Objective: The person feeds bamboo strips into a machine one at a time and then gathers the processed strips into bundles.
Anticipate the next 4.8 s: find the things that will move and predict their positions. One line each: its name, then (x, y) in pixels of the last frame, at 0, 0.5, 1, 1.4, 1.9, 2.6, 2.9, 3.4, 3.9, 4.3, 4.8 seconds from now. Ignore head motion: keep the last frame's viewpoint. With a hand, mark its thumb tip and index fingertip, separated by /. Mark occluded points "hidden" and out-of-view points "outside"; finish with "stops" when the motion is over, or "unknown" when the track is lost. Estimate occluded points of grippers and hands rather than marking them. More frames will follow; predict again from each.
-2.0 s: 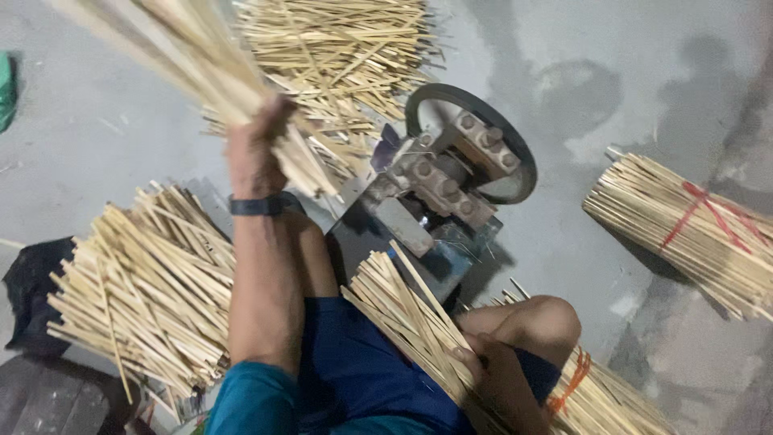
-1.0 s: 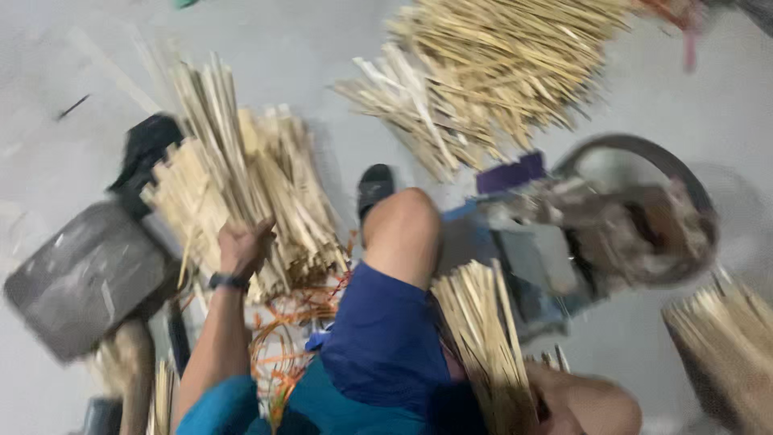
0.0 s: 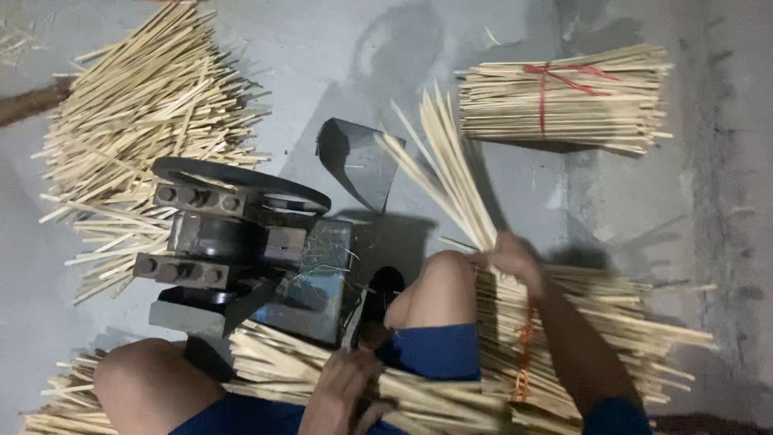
bunch of shaved bamboo strips: (457, 181) (420, 181) (464, 140) (445, 184) stops
bunch of raw bamboo strips: (368, 384) (312, 364) (314, 358) (360, 369) (381, 380) (403, 372) (392, 369) stops
second bunch of shaved bamboo strips: hidden hidden hidden hidden hidden hidden hidden hidden (30, 199) (103, 183) (67, 197)
single bamboo strip: hidden hidden hidden hidden hidden (417, 282) (381, 264) (214, 219) (30, 199) hidden hidden
left hand: (389, 403)/(378, 360) (408, 361)/(406, 341) (405, 367)/(400, 348) (404, 377)/(398, 356) (382, 396)/(381, 365) (351, 392)/(352, 351) (227, 321)/(225, 318) (164, 193)/(187, 191) (80, 208)/(103, 188) (147, 191)/(167, 191) (84, 198)/(122, 188)
right hand: (470, 261)/(480, 250) (429, 234)/(434, 233) (445, 189)/(453, 183) (465, 217)/(466, 212) (415, 370)/(413, 363) (475, 317)/(473, 307) (447, 299)/(446, 287) (406, 306)/(406, 286) (485, 301)/(484, 301) (416, 296)/(421, 286) (431, 340)/(432, 336)

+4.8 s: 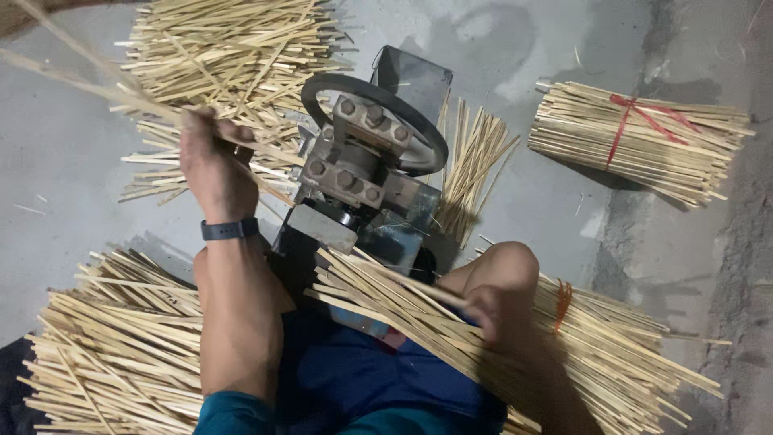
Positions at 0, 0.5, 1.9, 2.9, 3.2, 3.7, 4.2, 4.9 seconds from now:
second bunch of shaved bamboo strips: (163, 111) (196, 105) (200, 105) (196, 107) (194, 101) (167, 105) (187, 104) (185, 107)
left hand: (182, 115)/(212, 112) (239, 112)/(247, 122) (244, 114)/(256, 123) (245, 116)/(250, 117) (248, 115)/(250, 119) (203, 110)/(225, 115) (243, 114)/(242, 117) (214, 110)/(234, 118)
right hand: (476, 308)/(474, 304) (468, 248)/(467, 238) (464, 267)/(475, 250) (499, 262)/(493, 250) (479, 255)/(479, 243) (510, 290)/(509, 286) (484, 258)/(488, 247) (454, 323)/(454, 329)

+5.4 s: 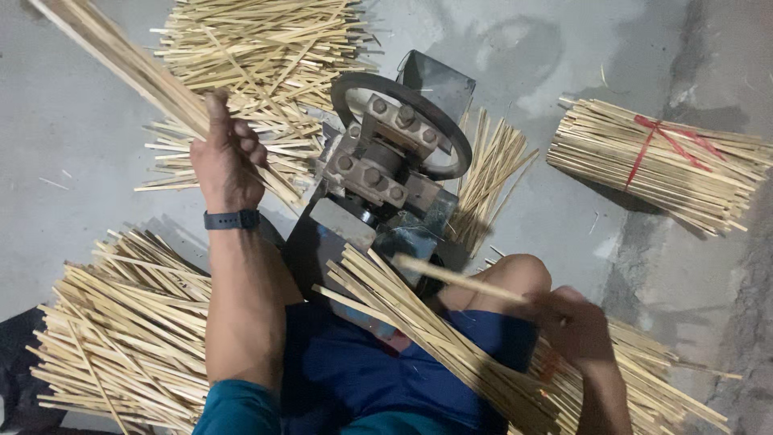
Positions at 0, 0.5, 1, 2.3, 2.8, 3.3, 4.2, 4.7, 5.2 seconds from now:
second bunch of shaved bamboo strips: (175, 99) (230, 104) (227, 102) (183, 109) (215, 108) (232, 104) (225, 106) (215, 105) (227, 103)
left hand: (207, 99)/(228, 101) (277, 111)/(280, 125) (274, 111)/(279, 120) (208, 103)/(235, 112) (256, 110)/(264, 125) (271, 110)/(280, 122) (269, 110)/(272, 116) (241, 102)/(251, 112) (266, 109)/(265, 113)
right hand: (531, 305)/(529, 299) (503, 265)/(504, 253) (512, 266)/(511, 263) (502, 309)/(503, 303) (518, 271)/(524, 264) (471, 277)/(480, 258) (482, 264)/(485, 247) (505, 303)/(501, 302) (501, 269)/(507, 263)

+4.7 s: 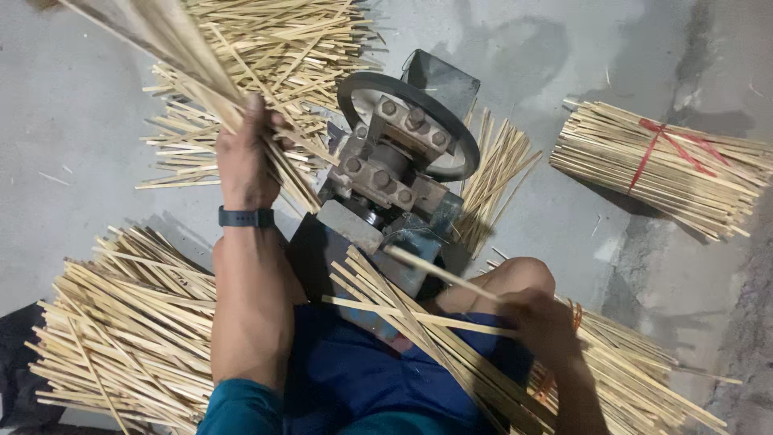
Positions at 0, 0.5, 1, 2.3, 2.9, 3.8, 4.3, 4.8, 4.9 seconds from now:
second bunch of shaved bamboo strips: (227, 99) (238, 98) (235, 93) (235, 94) (244, 97) (202, 101) (236, 99) (248, 100) (246, 101)
left hand: (253, 97)/(262, 107) (278, 105)/(275, 109) (281, 105)/(277, 109) (280, 106)/(269, 108) (285, 109)/(280, 109) (243, 101)/(247, 110) (287, 114)/(277, 108) (287, 110)/(289, 112) (280, 106)/(284, 111)
right hand: (508, 305)/(503, 304) (505, 271)/(511, 265) (493, 271)/(491, 264) (516, 281)/(517, 274) (466, 299)/(473, 287) (531, 289)/(533, 284) (504, 280)/(507, 270) (477, 305)/(479, 297) (488, 309)/(487, 305)

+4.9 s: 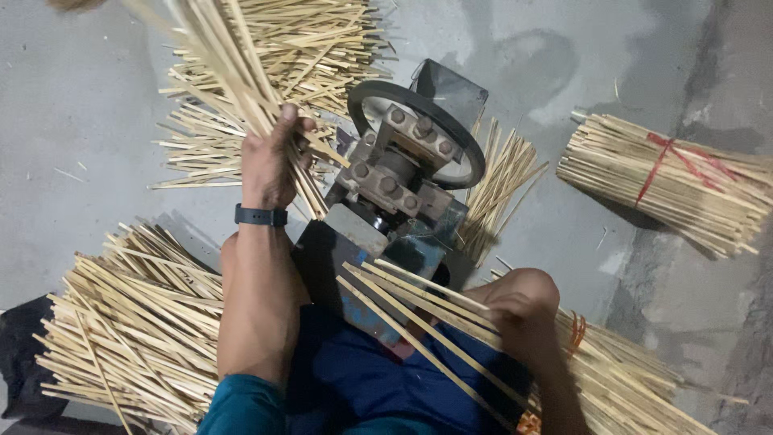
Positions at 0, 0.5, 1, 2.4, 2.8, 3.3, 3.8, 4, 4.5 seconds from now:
second bunch of shaved bamboo strips: (256, 103) (227, 104) (252, 98) (211, 96) (213, 93) (240, 96) (251, 100) (199, 99) (253, 100)
left hand: (289, 108)/(293, 112) (268, 104)/(270, 113) (300, 118)/(293, 114) (249, 98)/(259, 107) (253, 99)/(255, 104) (294, 114)/(281, 104) (285, 111)/(285, 107) (241, 101)/(248, 102) (296, 113)/(288, 105)
right hand: (491, 312)/(490, 308) (501, 272)/(501, 269) (483, 277)/(492, 263) (504, 318)/(500, 315) (509, 316)/(505, 320) (490, 273)/(488, 259) (509, 314)/(504, 314) (539, 290)/(539, 288) (470, 320)/(471, 309)

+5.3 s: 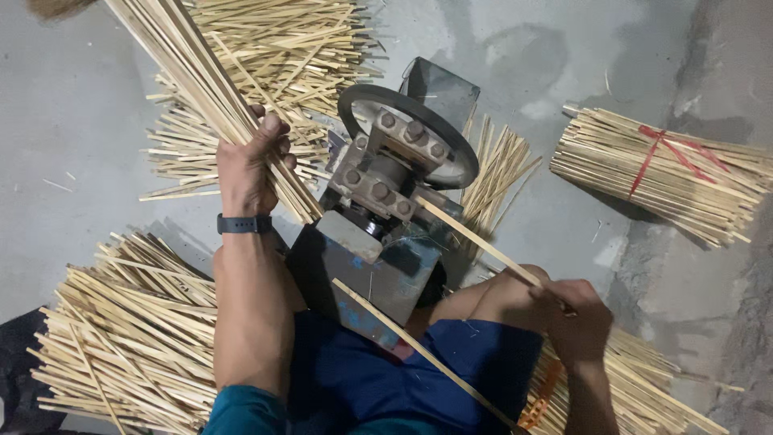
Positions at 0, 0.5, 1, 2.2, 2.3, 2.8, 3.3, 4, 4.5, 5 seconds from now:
second bunch of shaved bamboo strips: (223, 106) (237, 107) (230, 104) (176, 112) (176, 159) (491, 261) (503, 175) (505, 184) stops
single bamboo strip: (429, 358) (429, 358) (450, 329) hidden hidden hidden hidden hidden hidden hidden
left hand: (274, 118)/(260, 112) (294, 127)/(276, 113) (272, 113)/(268, 107) (238, 114)/(238, 102) (247, 149)/(242, 132) (478, 366)/(471, 280) (428, 346)/(415, 293) (378, 312)/(373, 286) (369, 313)/(362, 281) (369, 298)/(364, 281)
right hand: (534, 285)/(542, 284) (496, 282)/(500, 273) (476, 348)/(472, 348) (453, 320)/(457, 301) (452, 322)/(459, 293) (479, 271)/(477, 264) (538, 233)/(567, 229) (577, 413)/outside (555, 367)/(540, 427) (562, 386)/outside

